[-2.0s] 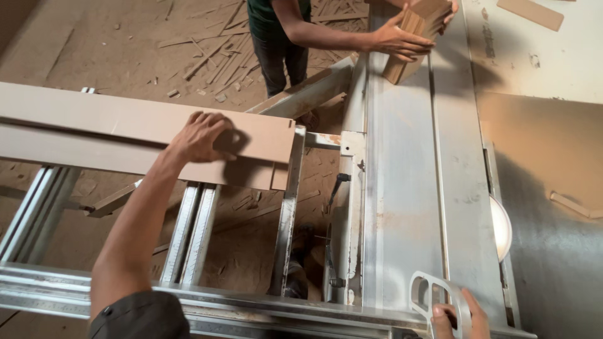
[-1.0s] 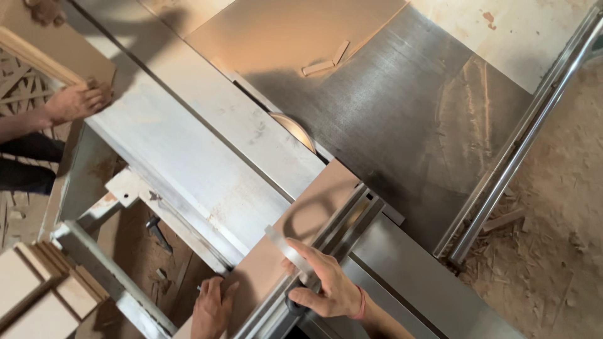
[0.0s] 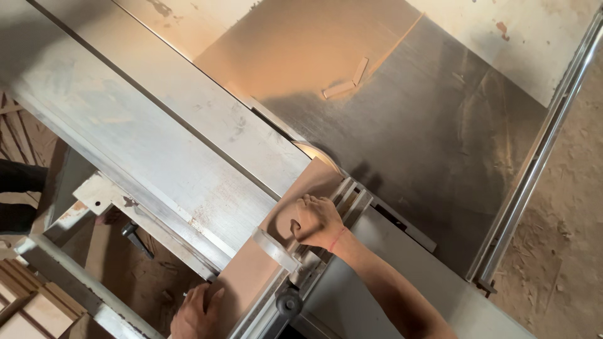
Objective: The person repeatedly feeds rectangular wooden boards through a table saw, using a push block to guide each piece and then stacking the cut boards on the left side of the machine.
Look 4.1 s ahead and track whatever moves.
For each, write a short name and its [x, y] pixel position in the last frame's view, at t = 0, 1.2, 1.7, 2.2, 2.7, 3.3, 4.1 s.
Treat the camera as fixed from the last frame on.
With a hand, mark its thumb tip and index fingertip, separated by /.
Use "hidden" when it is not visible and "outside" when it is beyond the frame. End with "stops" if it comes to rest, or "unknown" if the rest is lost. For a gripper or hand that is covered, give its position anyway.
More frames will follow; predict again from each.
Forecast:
long MDF board: [259, 256] [354, 167] [397, 118] [389, 113] [381, 116] [379, 108] [443, 80]
sliding saw carriage with aluminium fence and stop: [303, 266] [302, 275] [302, 275] [302, 275] [312, 260] [320, 259] [318, 262]
left hand: [218, 291]/[206, 290] [320, 255]/[323, 215] [313, 203]/[316, 195] [289, 210]/[287, 199] [283, 210]/[284, 202] [286, 211]/[279, 213] [290, 205]/[283, 198]
right hand: [296, 222]/[305, 212] [364, 293]/[366, 261] [389, 186]/[383, 189] [397, 117]/[407, 102] [383, 132]/[396, 105] [379, 126]/[391, 99] [415, 122]/[438, 120]

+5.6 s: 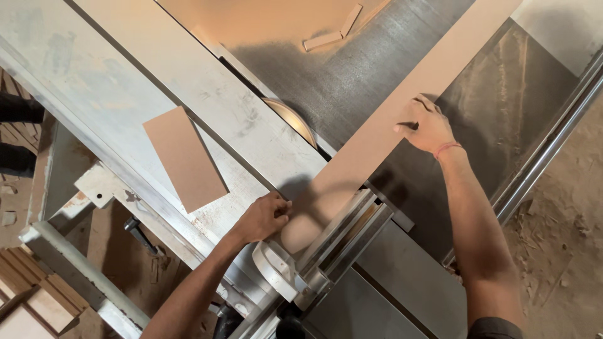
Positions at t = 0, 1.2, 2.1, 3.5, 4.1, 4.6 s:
long MDF board: [400, 118] [441, 78] [463, 114] [368, 140] [374, 127] [428, 113]
short rectangular MDF piece: hidden [314, 203] [182, 167] [174, 162] stops
sliding saw carriage with aluminium fence and stop: [316, 276] [315, 275] [305, 289] [313, 273] stops
left hand: [285, 217]/[285, 212] [286, 218]/[286, 207] [165, 188]/[155, 176] [282, 215]/[282, 207] [283, 219]/[284, 205] [289, 208]/[284, 204]
right hand: [399, 131]/[411, 105] [411, 120]/[424, 106] [472, 135]/[478, 132] [390, 139]/[402, 107] [384, 132]/[398, 99] [428, 139]/[430, 115]

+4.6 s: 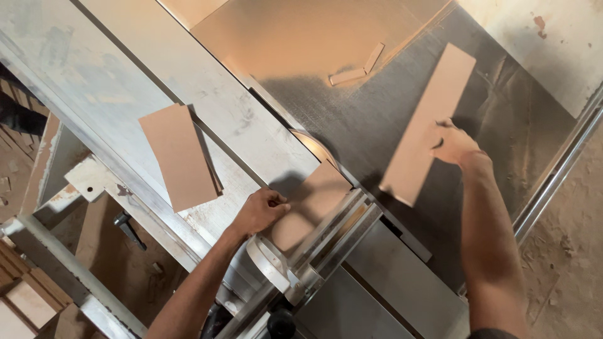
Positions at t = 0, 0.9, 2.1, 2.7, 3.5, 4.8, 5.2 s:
long MDF board: [429, 124] [446, 146] [343, 173] [346, 166] [413, 169] [367, 152] [305, 202]
short rectangular MDF piece: [309, 204] [184, 159] [180, 155] [180, 155] [180, 155] hidden hidden
short rectangular MDF piece: hidden hidden hidden hidden [304, 201] [170, 154] [170, 154]
left hand: [289, 208]/[284, 205] [173, 175]/[162, 168] [287, 212]/[281, 211] [290, 221]/[279, 214] [285, 209]/[277, 199] [248, 188]/[250, 184] [286, 203]/[284, 190]
right hand: [428, 150]/[431, 127] [455, 153]/[454, 154] [389, 150]/[397, 117] [382, 145]/[390, 112] [429, 172]/[440, 130] [403, 132]/[410, 127] [382, 165]/[381, 161]

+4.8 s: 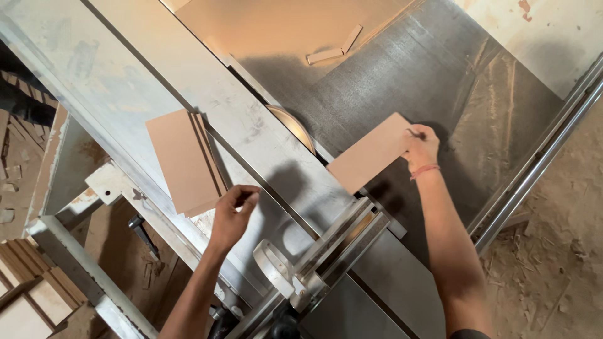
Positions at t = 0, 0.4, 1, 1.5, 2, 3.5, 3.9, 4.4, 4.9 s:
long MDF board: [370, 153] [312, 209] [314, 207] [310, 208] [310, 206] [183, 158] stops
long MDF board: hidden hidden hidden hidden hidden outside outside outside [250, 263]
sliding saw carriage with aluminium fence and stop: [313, 281] [313, 281] [309, 277] [310, 279] [310, 278] [305, 252] [311, 252] [301, 271] [293, 276]
left hand: [254, 195]/[256, 191] [293, 208]/[289, 195] [288, 220]/[288, 209] [287, 222]/[287, 220] [288, 214]/[286, 205] [14, 290]/outside [31, 300]/outside [183, 286]/[148, 252] [212, 291]/[201, 283]
right hand: [405, 133]/[412, 128] [386, 167]/[384, 163] [338, 261]/[335, 254] [305, 257]/[306, 253] [304, 251]/[313, 246] [300, 228]/[299, 216] [303, 234]/[307, 221] [296, 278]/[287, 258] [285, 311]/[273, 290]

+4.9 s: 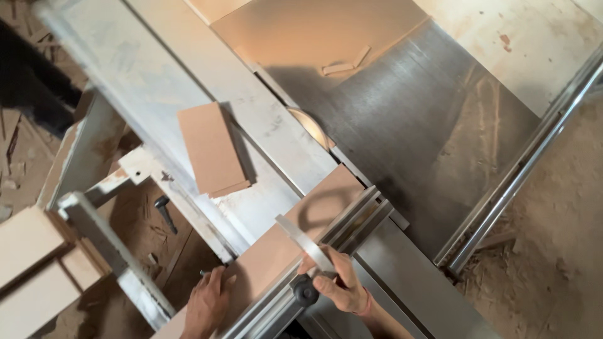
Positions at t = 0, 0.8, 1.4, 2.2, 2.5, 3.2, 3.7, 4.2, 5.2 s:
long MDF board: [269, 254] [282, 241] [245, 231] [378, 170] [441, 167] [423, 112] [416, 119] [406, 122] [404, 120]
sliding saw carriage with aluminium fence and stop: [316, 262] [316, 262] [327, 255] [316, 263] [316, 263] [316, 263] [316, 263] [327, 255] [334, 254]
left hand: [232, 278]/[221, 271] [239, 274]/[227, 269] [188, 275]/[191, 258] [362, 219]/[363, 180] [371, 257]/[368, 228] [323, 164]/[326, 155] [314, 191]/[318, 183] [311, 201]/[306, 196] [310, 204]/[303, 201]
right hand: [319, 280]/[304, 264] [320, 210]/[331, 204] [335, 204]/[332, 195] [386, 258]/[384, 241] [414, 217]/[409, 214] [415, 144]/[419, 132] [469, 121]/[473, 129] [411, 132]/[425, 108] [405, 131]/[419, 101]

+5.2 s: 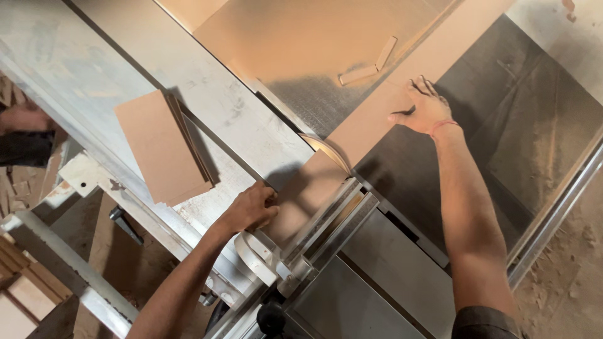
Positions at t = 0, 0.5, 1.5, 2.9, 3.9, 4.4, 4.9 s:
long MDF board: [386, 108] [457, 86] [387, 109] [385, 105] [449, 79] [401, 111] [357, 138]
short rectangular MDF piece: hidden [299, 199] [155, 140] [155, 140] [155, 140] hidden hidden
short rectangular MDF piece: hidden hidden hidden hidden [208, 146] [159, 139] [159, 139]
sliding saw carriage with aluminium fence and stop: [300, 268] [302, 268] [283, 271] [297, 267] [277, 266] stops
left hand: [274, 210]/[269, 206] [276, 208]/[271, 198] [282, 183]/[286, 174] [270, 214]/[276, 200] [194, 167]/[186, 155] [242, 160]/[250, 159] [266, 200]/[268, 195]
right hand: [391, 120]/[409, 83] [419, 114]/[454, 115] [410, 142]/[405, 145] [385, 125]/[400, 94] [439, 120]/[445, 120] [403, 144]/[397, 148] [401, 112]/[407, 109]

